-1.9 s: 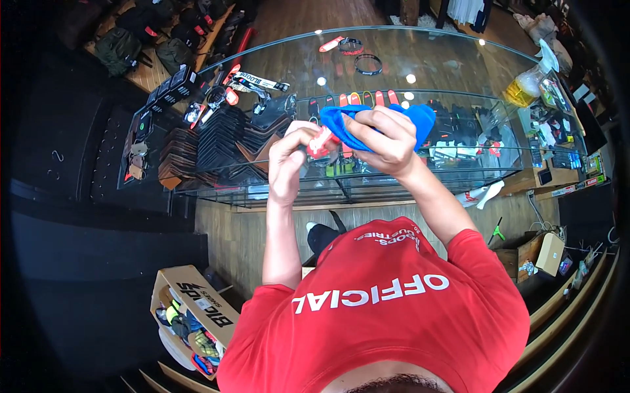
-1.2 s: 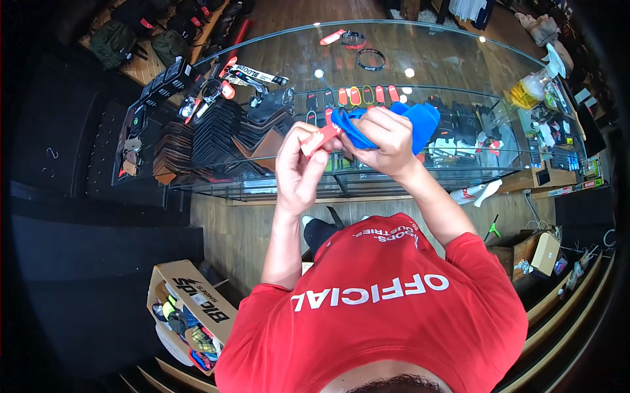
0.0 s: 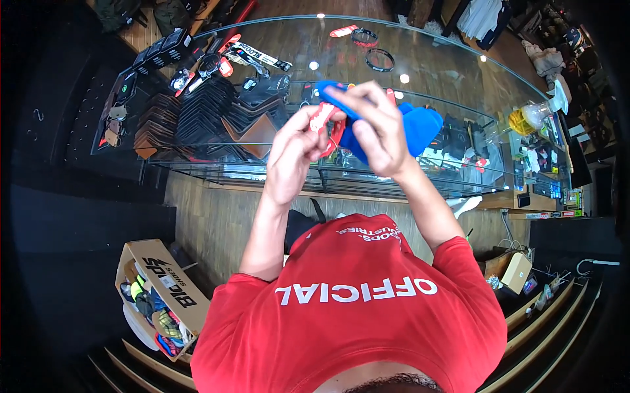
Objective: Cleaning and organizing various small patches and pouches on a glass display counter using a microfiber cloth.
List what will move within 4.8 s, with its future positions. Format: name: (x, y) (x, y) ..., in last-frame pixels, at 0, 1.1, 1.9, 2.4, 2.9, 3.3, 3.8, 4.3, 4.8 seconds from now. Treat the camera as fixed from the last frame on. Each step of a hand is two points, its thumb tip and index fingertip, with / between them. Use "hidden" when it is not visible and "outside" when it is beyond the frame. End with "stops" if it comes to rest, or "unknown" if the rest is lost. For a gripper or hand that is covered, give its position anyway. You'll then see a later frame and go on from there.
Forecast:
blue microfiber cloth: (406, 128) (401, 123) (378, 120) (461, 107) (466, 110) stops
red wristband with black tag: (328, 126) (314, 127) (312, 123) (248, 99) (286, 98) (303, 131) (307, 123) (307, 117) (318, 116)
left hand: (313, 130)/(333, 111) (290, 121)/(302, 129) (282, 109)/(300, 116) (218, 108)/(241, 81) (249, 117)/(279, 81) (258, 140)/(275, 123) (282, 115)/(294, 97) (280, 110)/(290, 93) (293, 108)/(295, 96)
right hand: (353, 124)/(339, 92) (343, 128)/(338, 98) (355, 107)/(361, 89) (484, 54)/(489, 49) (301, 135)/(308, 94) (320, 124)/(314, 128) (336, 145)/(328, 109) (360, 144)/(358, 128) (371, 139)/(366, 126)

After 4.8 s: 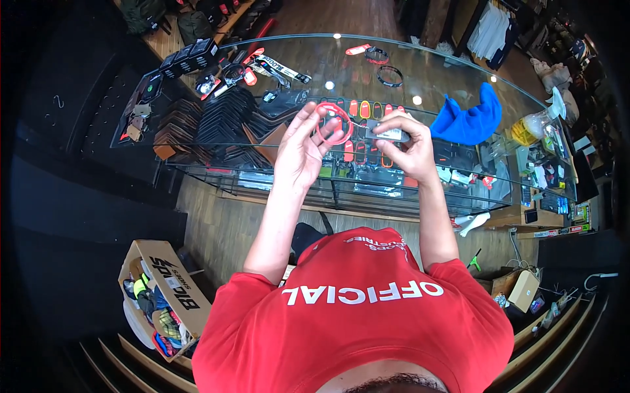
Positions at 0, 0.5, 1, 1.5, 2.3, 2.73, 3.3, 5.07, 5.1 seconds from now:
red wristband with black tag: (333, 124) (334, 124) (345, 119) (348, 133) (246, 126) (181, 160) (162, 184) (253, 324) (252, 325)
left hand: (310, 116)/(313, 106) (314, 116)/(318, 106) (327, 118)/(329, 107) (333, 128)/(338, 117) (246, 141)/(224, 115) (171, 169)/(166, 160) (154, 195)/(150, 181) (253, 326)/(237, 328) (252, 326)/(236, 328)
right hand: (379, 145)/(375, 133) (380, 138)/(371, 131) (379, 119)/(389, 125) (357, 140)/(362, 121) (271, 117)/(263, 101) (187, 147)/(175, 138) (166, 176)/(157, 169) (256, 318)/(233, 319) (255, 319)/(232, 319)

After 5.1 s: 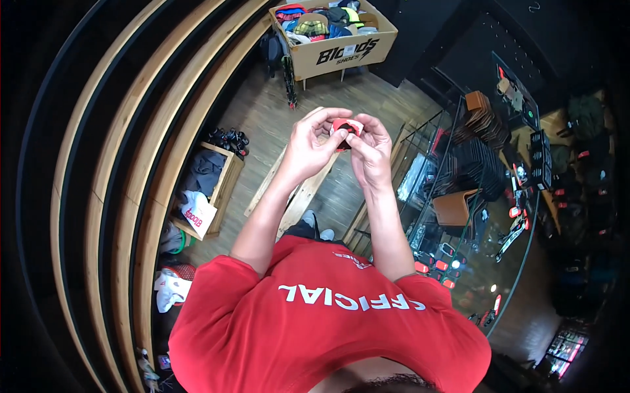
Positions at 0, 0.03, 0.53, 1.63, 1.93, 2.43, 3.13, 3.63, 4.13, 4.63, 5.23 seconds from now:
red wristband with black tag: (345, 133) (345, 132) (338, 128) (355, 122) (356, 122) (355, 130) (344, 136) (341, 137) (338, 137) (350, 139) (350, 138)
left hand: (344, 132)/(347, 115) (344, 131)/(347, 114) (339, 120)/(347, 108) (358, 120)/(358, 96) (348, 136)/(351, 119) (344, 140)/(349, 124) (349, 126)/(354, 110) (344, 120)/(351, 118) (343, 118)/(347, 115) (351, 143)/(353, 120) (340, 150)/(343, 138)
right hand: (350, 138)/(358, 117) (350, 137)/(359, 116) (340, 136)/(344, 113) (354, 129)/(359, 114) (356, 130)/(362, 116) (352, 138)/(357, 120) (341, 147)/(345, 133) (336, 150)/(339, 144) (338, 152)/(339, 141) (347, 151)/(346, 136) (346, 148)/(347, 132)

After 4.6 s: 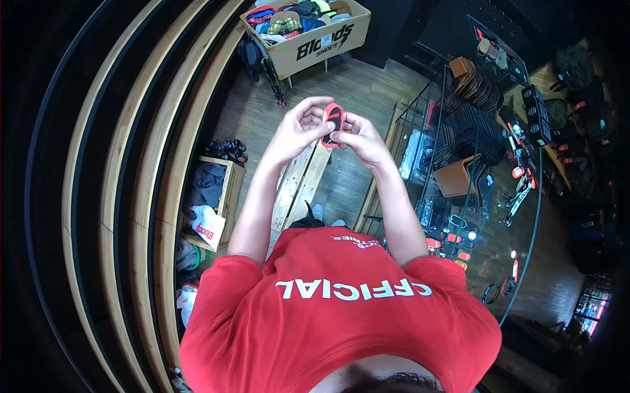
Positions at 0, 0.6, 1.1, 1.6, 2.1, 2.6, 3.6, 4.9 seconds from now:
red wristband with black tag: (333, 125) (334, 124) (324, 137) (311, 144) (301, 137) (301, 140) (315, 146) (397, 190)
left hand: (333, 128)/(332, 105) (324, 137)/(326, 125) (329, 124)/(334, 116) (308, 110)/(317, 130) (281, 109)/(296, 122) (284, 113)/(298, 126) (306, 119)/(316, 130) (391, 191)/(391, 182)
right hand: (332, 137)/(329, 123) (331, 135)/(330, 119) (323, 149)/(321, 132) (314, 159)/(311, 141) (301, 158)/(311, 141) (303, 158)/(313, 145) (316, 161)/(323, 145) (383, 200)/(403, 193)

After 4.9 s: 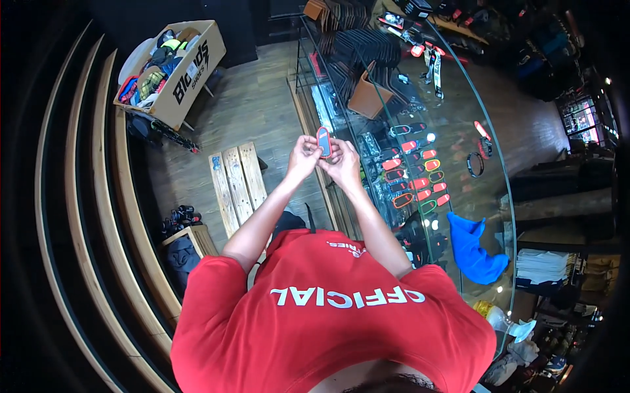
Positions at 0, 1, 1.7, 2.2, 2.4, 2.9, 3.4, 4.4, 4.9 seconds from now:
red wristband with black tag: (324, 142) (379, 137) stops
black wristband with red tag: hidden hidden hidden (410, 36) (418, 37) (402, 23) (405, 12) (418, 37) (418, 37)
left hand: (321, 148)/(316, 140) (371, 134)/(371, 131) (372, 138)/(372, 127) (323, 136)/(322, 130) (295, 135)/(292, 131) (273, 152)/(272, 150) (253, 174)/(255, 172) (345, 72)/(351, 80) (472, 145)/(486, 147)
right hand: (319, 160)/(331, 141) (368, 145)/(367, 138) (353, 139)/(356, 134) (413, 44)/(420, 39) (423, 45)/(428, 40) (407, 24)/(406, 17) (411, 10)/(411, 6) (526, 152)/(527, 138) (492, 272)/(500, 275)

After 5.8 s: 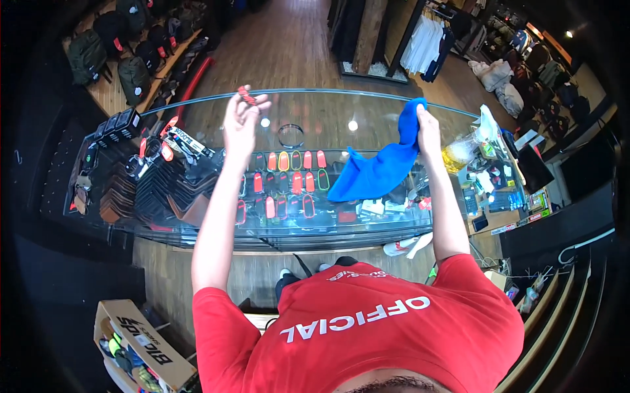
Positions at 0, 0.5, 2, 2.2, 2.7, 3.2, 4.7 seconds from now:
blue microfiber cloth: (382, 167) (339, 172) (338, 174) (328, 166) (374, 156) (401, 150) (392, 153)
black and red wristband with red tag: (248, 97) (302, 117) (303, 145) (298, 143) (286, 108) (271, 133) (245, 171)
left hand: (255, 107)/(250, 88) (298, 149)/(305, 99) (301, 117)/(305, 134) (294, 111)/(294, 133) (284, 103)/(286, 98) (270, 134)/(273, 131) (238, 179)/(240, 170)
right hand: (420, 106)/(411, 118) (318, 114)/(320, 91) (317, 149)/(324, 152) (317, 151)/(329, 154) (421, 126)/(407, 129) (452, 121)/(450, 115) (428, 124)/(426, 117)

